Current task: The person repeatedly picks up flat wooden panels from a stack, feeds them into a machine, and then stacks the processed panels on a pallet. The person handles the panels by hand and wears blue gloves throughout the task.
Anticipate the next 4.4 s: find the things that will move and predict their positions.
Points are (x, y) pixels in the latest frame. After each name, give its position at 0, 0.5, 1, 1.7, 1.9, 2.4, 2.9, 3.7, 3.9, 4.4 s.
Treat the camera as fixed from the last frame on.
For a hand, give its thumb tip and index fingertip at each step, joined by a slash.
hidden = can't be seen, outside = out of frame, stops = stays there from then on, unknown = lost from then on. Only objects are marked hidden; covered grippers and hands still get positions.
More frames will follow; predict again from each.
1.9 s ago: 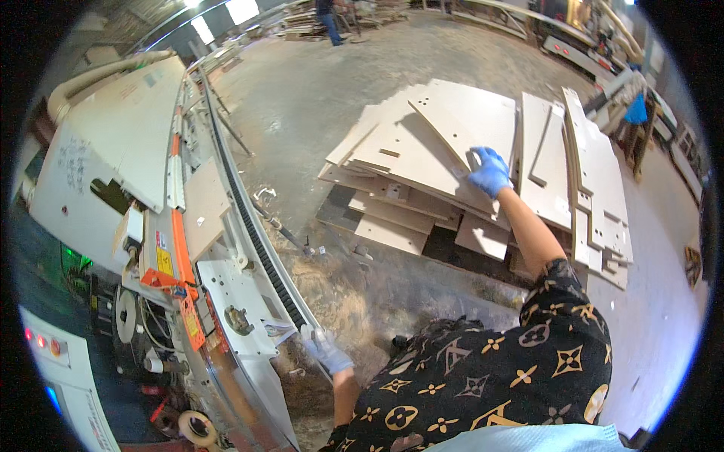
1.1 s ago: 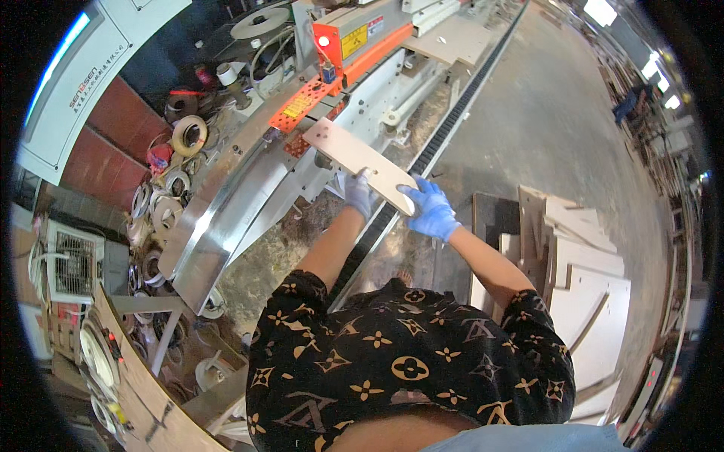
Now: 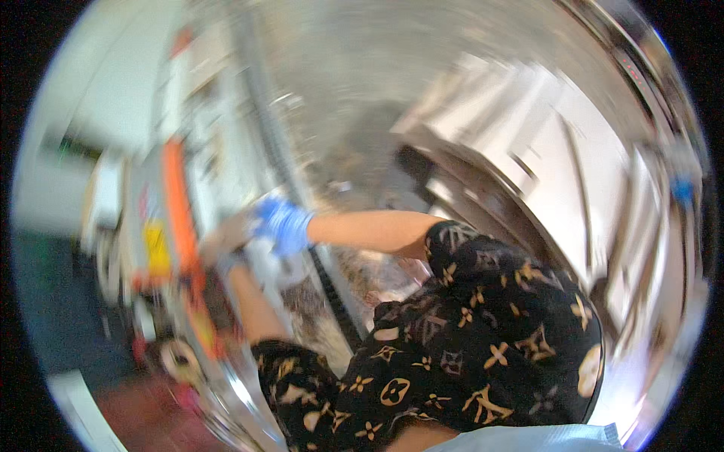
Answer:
short wooden board with drilled holes: (234, 231) (209, 69) (209, 69) (209, 69) (209, 69) (209, 69) (209, 69) (209, 69) (209, 69) hidden
short wooden board with drilled holes: hidden (586, 205) (237, 396) (235, 319) (222, 316) (215, 231) (454, 187) stops
narrow wooden strip with holes and label: (655, 240) (655, 240) (655, 240) (655, 240) (655, 240) (655, 240) (655, 240) (633, 216) (624, 193) (592, 196)
shorter narrow wooden strip with label: (642, 233) (642, 233) (642, 233) (642, 233) (642, 233) (642, 233) (642, 233) (627, 198) (620, 187) (581, 198)
left hand: (214, 240)/(222, 233) (281, 248)/(270, 241) (337, 273)/(315, 258) (239, 290)/(241, 284) (235, 293)/(237, 287) (203, 253)/(220, 241) (304, 253)/(283, 232) (290, 255)/(265, 238) (293, 260)/(268, 246) (438, 251)/(423, 224)
right hand: (277, 251)/(253, 232) (574, 203)/(588, 200) (378, 273)/(362, 235) (270, 302)/(252, 282) (262, 304)/(245, 284) (229, 263)/(214, 232) (544, 212)/(555, 195) (621, 206)/(629, 199) (602, 196)/(615, 188) (564, 259)/(575, 208)

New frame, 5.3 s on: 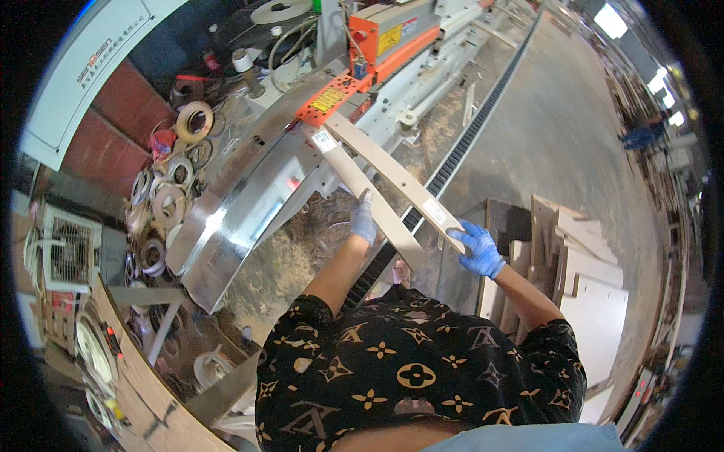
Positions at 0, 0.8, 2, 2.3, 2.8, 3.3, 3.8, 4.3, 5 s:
narrow wooden strip with holes and label: (396, 179) (407, 160) (488, 98) (584, 137) stops
shorter narrow wooden strip with label: (364, 192) (381, 158) (469, 83) (570, 122) (570, 122) (570, 122) (570, 122) hidden hidden
short wooden slat with holes and label: (587, 402) (587, 402) (587, 402) (587, 402) outside (564, 445) (551, 444) (498, 311) (396, 145)
long narrow wooden slat with label: hidden hidden hidden (582, 437) outside outside outside (526, 262) (400, 179)
left hand: (369, 191)/(370, 187) (349, 155)/(345, 154) (398, 102)/(404, 110) (414, 193)/(423, 166) (402, 201)/(415, 177) (399, 188)/(411, 165) (402, 190)/(414, 166) (456, 187)/(468, 189) (339, 139)/(353, 140)
right hand: (460, 256)/(451, 231) (391, 167)/(387, 161) (448, 106)/(448, 103) (541, 228)/(550, 221) outside outside outside (472, 387)/(502, 365) (444, 209)/(445, 184)

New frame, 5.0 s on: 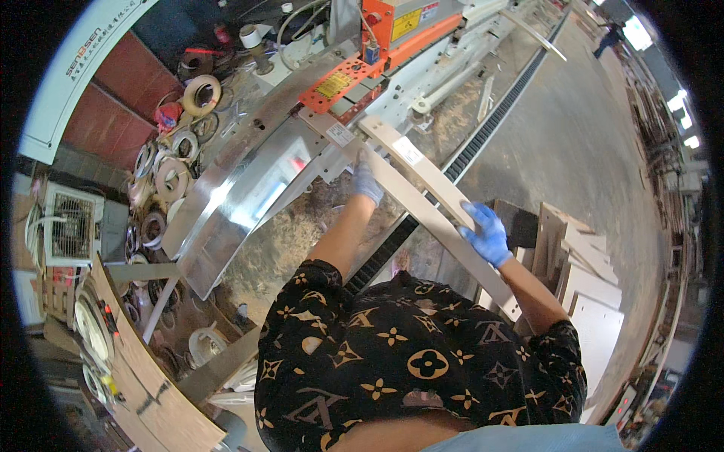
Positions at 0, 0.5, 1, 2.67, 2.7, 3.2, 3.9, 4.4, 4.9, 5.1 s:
short wooden slat with holes and label: (416, 167) (401, 133) (403, 121) (562, 119) (562, 119) (562, 119) (562, 119) hidden hidden hidden
long narrow wooden slat with label: (419, 208) (424, 175) (433, 145) (585, 153) stops
very long narrow wooden strip: hidden hidden hidden (556, 433) (556, 433) (556, 433) (571, 415) (589, 374) (496, 216) (414, 185)
long wooden plank with two holes: hidden hidden hidden (557, 424) (557, 424) (549, 423) (563, 411) (578, 376) (483, 246) (430, 235)
left hand: (357, 149)/(371, 148) (346, 136)/(354, 138) (345, 137)/(349, 141) (434, 177)/(446, 156) (434, 177)/(446, 155) (420, 170)/(429, 147) (410, 156)/(417, 133) (419, 170)/(423, 144) (466, 230)/(473, 215) (425, 219)/(431, 216)
right hand: (463, 230)/(465, 205) (397, 148)/(389, 130) (391, 148)/(384, 143) (580, 338)/(589, 341) (577, 365)/(585, 371) (543, 411)/(550, 423) (530, 405)/(543, 416) (539, 394)/(561, 390) (480, 346)/(497, 309) (479, 323)/(482, 286)

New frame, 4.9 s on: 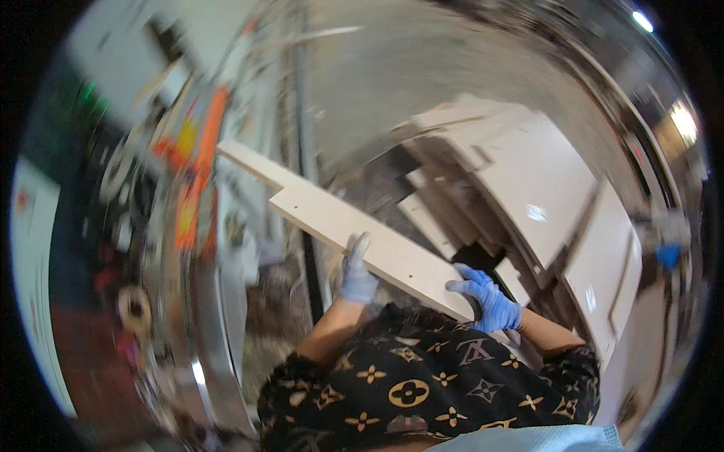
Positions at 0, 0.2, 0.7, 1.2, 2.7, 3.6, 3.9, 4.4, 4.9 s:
very long narrow wooden strip: (362, 223) (286, 253) (273, 247) (262, 234) (249, 225) (265, 181) (272, 157) (298, 44) (298, 44)
long wooden plank with two holes: (379, 254) (345, 274) (349, 249) (284, 258) (276, 258) (304, 203) (385, 145) (437, 76) (437, 76)
wide short wooden board with label: (629, 331) (629, 331) (629, 331) (629, 331) (629, 331) (629, 331) (629, 331) (629, 331) (635, 264)
left hand: (369, 246)/(366, 228) (328, 267)/(334, 258) (322, 251)/(328, 245) (239, 262)/(239, 261) (213, 256)/(219, 257) (220, 201)/(223, 204) (217, 170)/(221, 175) (298, 224)/(276, 207) (333, 217)/(313, 198)
right hand: (468, 326)/(450, 286) (451, 308)/(421, 279) (441, 255)/(407, 236) (376, 246)/(348, 220) (245, 233)/(235, 226) (249, 176)/(240, 174) (245, 151)/(238, 150) (402, 163)/(405, 144) (611, 281)/(628, 291)

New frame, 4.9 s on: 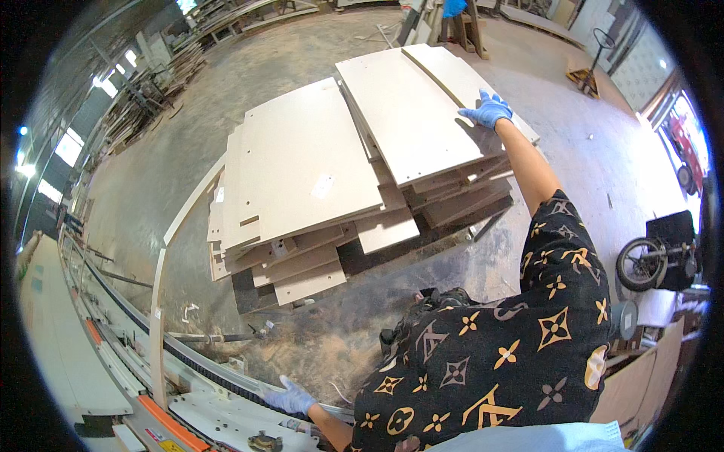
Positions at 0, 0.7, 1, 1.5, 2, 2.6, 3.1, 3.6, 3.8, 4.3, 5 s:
long wooden plank with two holes: (192, 200) (192, 200) (192, 200) (192, 200) (192, 200) (192, 200) (194, 212) (186, 299) (204, 361) (221, 394) (198, 366)
wide short wooden board with label: (455, 79) (265, 237) (290, 435) outside (217, 447) (183, 402) (113, 320) stops
left hand: (281, 376)/(259, 385) (322, 315)/(304, 314) (308, 402)/(299, 396) (272, 443)/(273, 441) (262, 444)/(265, 443) (227, 433)/(224, 423) (229, 436)/(230, 438) (220, 415)/(221, 411) (232, 395)/(232, 387) (258, 443)/(254, 430) (244, 421)/(237, 409)
right hand: (461, 112)/(482, 92) (390, 226)/(359, 202) (365, 347)/(323, 349) (293, 400)/(265, 408) (266, 399)/(244, 407) (228, 391)/(217, 391) (201, 219)/(187, 205) (204, 310)/(189, 306) (230, 371)/(209, 371) (220, 347)/(202, 347) (201, 339)/(203, 343)

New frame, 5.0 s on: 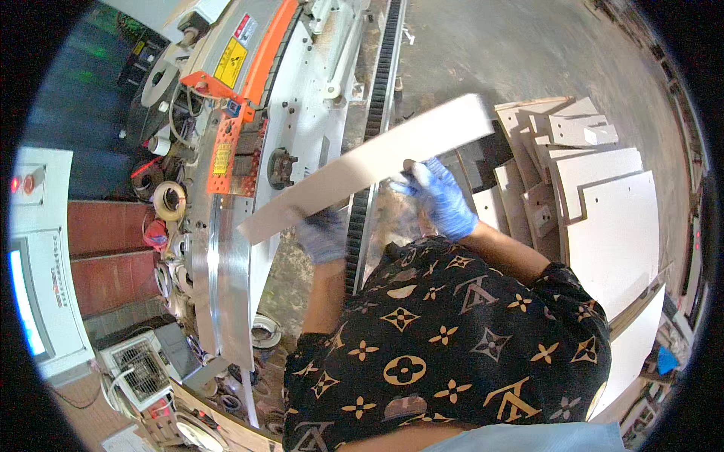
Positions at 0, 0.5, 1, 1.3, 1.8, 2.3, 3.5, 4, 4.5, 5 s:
long wooden plank with two holes: (368, 165) (397, 148) (300, 156) (293, 130) (288, 105) (367, 55) (657, 204) (657, 204) (657, 204) hidden
large notched wooden panel: (617, 237) (617, 237) (617, 237) (617, 237) (617, 237) (617, 237) (592, 208) (597, 221) (545, 178) (505, 185)
left hand: (290, 205)/(304, 188) (357, 165)/(367, 152) (273, 146)/(283, 141) (275, 134)/(278, 134) (278, 127)/(279, 128) (304, 72)/(316, 82) (536, 149)/(534, 150) (491, 185)/(482, 175) (448, 146)/(464, 142) (449, 191)/(455, 177)
right hand: (419, 168)/(404, 151) (388, 111)/(385, 107) (353, 174)/(334, 149) (327, 151)/(314, 133) (326, 143)/(313, 123) (329, 99)/(324, 75) (527, 302)/(538, 287) (593, 248)/(602, 235) (593, 180)/(603, 178) (572, 177)/(569, 176)

